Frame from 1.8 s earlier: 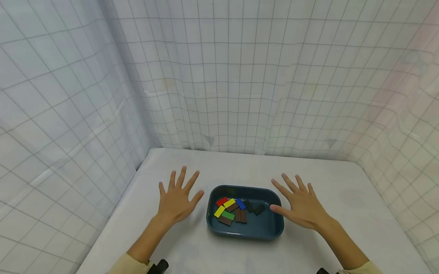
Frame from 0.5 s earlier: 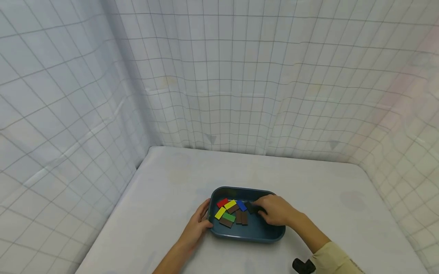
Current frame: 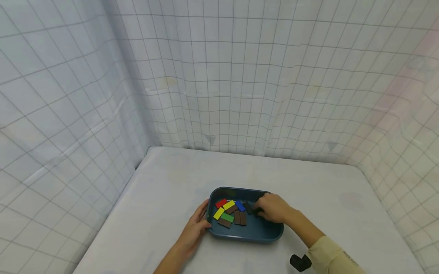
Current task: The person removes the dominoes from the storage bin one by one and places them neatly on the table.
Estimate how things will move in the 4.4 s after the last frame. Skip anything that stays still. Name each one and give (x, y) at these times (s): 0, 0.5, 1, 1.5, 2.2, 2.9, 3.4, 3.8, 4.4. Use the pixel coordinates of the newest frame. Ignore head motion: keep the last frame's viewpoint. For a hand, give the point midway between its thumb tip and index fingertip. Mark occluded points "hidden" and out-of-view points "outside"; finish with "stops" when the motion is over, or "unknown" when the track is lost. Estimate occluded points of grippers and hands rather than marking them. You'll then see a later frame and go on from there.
black domino: (257, 211) (256, 211) (258, 207) (277, 197) (296, 199) (294, 203) stops
right hand: (249, 212) (250, 214) (251, 208) (267, 196) (286, 195) (284, 199) (287, 200) (282, 193) (267, 184)

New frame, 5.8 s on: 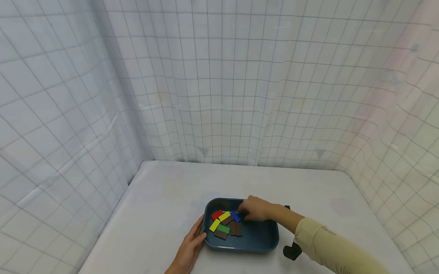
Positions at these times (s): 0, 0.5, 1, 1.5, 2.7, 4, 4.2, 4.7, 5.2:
black domino: (243, 216) (242, 217) (245, 216) (254, 202) (291, 202) (299, 212) stops
right hand: (233, 216) (233, 221) (235, 219) (242, 205) (281, 199) (290, 209) (290, 209) (290, 209) (281, 199)

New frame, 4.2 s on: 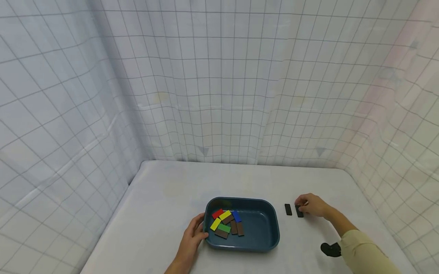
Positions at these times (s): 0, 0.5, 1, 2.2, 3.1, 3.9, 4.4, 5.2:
brown domino: (240, 229) (240, 229) (240, 229) (240, 229) (240, 228) (241, 227) (251, 222) (288, 214)
right hand: (290, 208) (290, 207) (282, 198) (237, 211) (232, 226) (233, 225) (243, 219) (279, 211)

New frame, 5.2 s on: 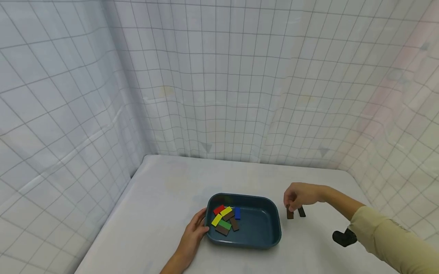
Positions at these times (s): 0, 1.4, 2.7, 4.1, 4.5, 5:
brown domino: (290, 212) (314, 214) stops
right hand: (282, 209) (305, 211) (297, 200) (243, 208) (233, 210) (230, 214)

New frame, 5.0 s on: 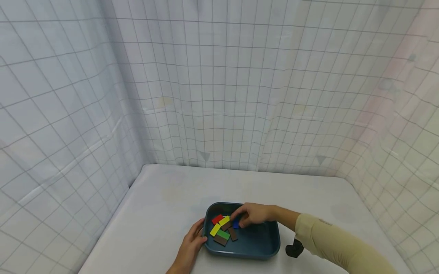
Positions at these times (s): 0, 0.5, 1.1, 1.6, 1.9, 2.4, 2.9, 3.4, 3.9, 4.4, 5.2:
blue domino: (236, 225) (237, 225) (239, 227) (237, 225) (242, 221) (253, 212) (273, 205) (284, 202) (299, 203) (315, 209) (323, 223)
right hand: (228, 223) (229, 225) (230, 229) (231, 226) (234, 222) (248, 213) (265, 205) (276, 202) (290, 201) (307, 208) (315, 220)

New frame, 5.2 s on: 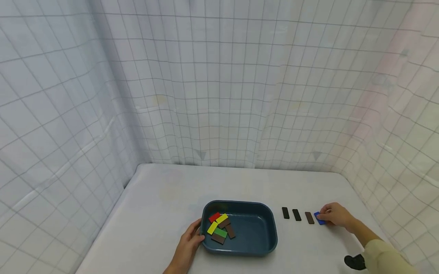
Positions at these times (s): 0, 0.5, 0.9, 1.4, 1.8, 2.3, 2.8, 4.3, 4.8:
right hand: (312, 216) (312, 216) (312, 213) (302, 203) (287, 200) (267, 200) (242, 208) (220, 229) (221, 230)

